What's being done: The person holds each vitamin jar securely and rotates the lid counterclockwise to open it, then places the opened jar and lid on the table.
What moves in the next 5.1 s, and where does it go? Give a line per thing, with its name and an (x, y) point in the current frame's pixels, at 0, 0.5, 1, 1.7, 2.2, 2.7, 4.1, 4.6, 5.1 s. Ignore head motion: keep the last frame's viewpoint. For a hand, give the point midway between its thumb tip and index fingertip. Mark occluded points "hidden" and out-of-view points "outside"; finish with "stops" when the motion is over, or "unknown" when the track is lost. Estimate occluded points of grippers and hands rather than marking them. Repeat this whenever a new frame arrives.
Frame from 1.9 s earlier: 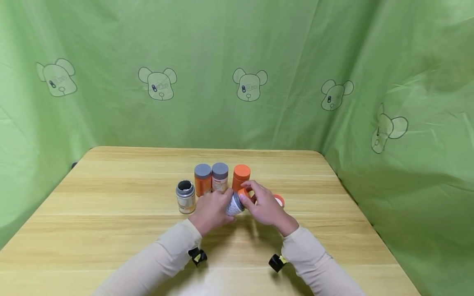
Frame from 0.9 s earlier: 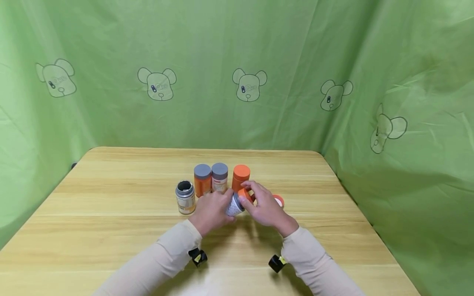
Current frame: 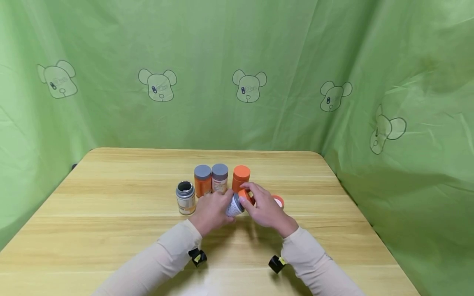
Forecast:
gray vitamin jar with foil seal: (233, 206) (234, 206) (234, 206) (234, 206) (234, 206) (234, 206) (227, 204) (222, 202) (217, 203)
orange lid: (244, 196) (244, 195) (244, 196) (245, 194) (245, 194) (245, 194) (258, 196) stops
left hand: (245, 207) (245, 206) (245, 207) (246, 206) (245, 206) (245, 205) (240, 201) (234, 201) (232, 197)
right hand: (251, 192) (252, 191) (252, 191) (253, 190) (252, 189) (252, 190) (261, 194) (270, 202) (272, 203)

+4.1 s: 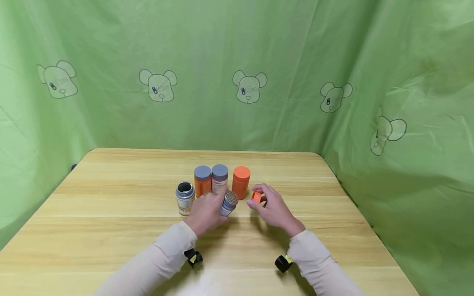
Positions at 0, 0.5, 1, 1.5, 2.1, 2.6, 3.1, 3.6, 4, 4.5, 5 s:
gray vitamin jar with foil seal: (227, 205) (222, 203) (217, 203) (217, 205) (214, 205) (206, 195) stops
orange vitamin jar: (240, 186) (240, 186) (240, 186) (240, 186) (240, 186) (240, 185) (240, 193) (241, 205) (239, 206) stops
orange lid: (241, 172) (241, 172) (241, 172) (241, 172) (241, 172) (241, 173) (242, 180) (245, 191) (245, 196) stops
left hand: (240, 202) (234, 202) (232, 198) (232, 196) (227, 195) (249, 199) (247, 209) (247, 202) (255, 210) (250, 210) (249, 209)
right hand: (261, 195) (271, 203) (272, 204) (271, 205) (263, 184) (249, 178) (248, 181) (250, 188) (248, 194) stops

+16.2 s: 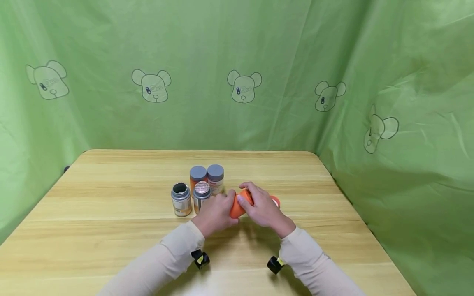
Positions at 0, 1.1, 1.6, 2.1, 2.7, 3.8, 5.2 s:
orange vitamin jar: (238, 207) (238, 207) (239, 207) (241, 203) (242, 199) (240, 196) hidden
orange lid: (247, 196) (247, 196) (248, 195) (258, 194) (277, 192) (287, 197) (269, 191)
left hand: (249, 207) (249, 207) (249, 207) (252, 206) (254, 199) (252, 195) (247, 188)
right hand: (250, 191) (251, 192) (252, 190) (263, 187) (281, 188) (298, 200) (281, 186)

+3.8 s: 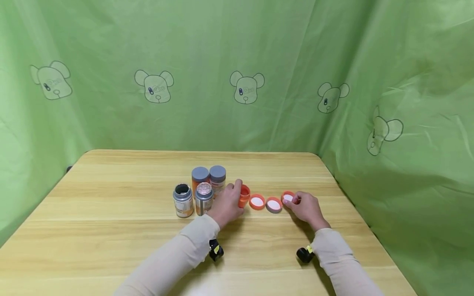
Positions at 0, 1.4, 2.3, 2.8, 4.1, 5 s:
orange vitamin jar: (243, 197) hidden (228, 193) stops
orange lid: (289, 198) (271, 192) hidden hidden hidden (273, 191)
white-labeled jar with gray lid: (218, 180) (218, 180) (217, 178) (221, 177) (249, 201) (247, 208)
left hand: (254, 196) (250, 189) (231, 201) (231, 203) (260, 205) (257, 210)
right hand: (300, 202) (284, 188) (236, 177) (232, 175) (257, 192) (261, 197)

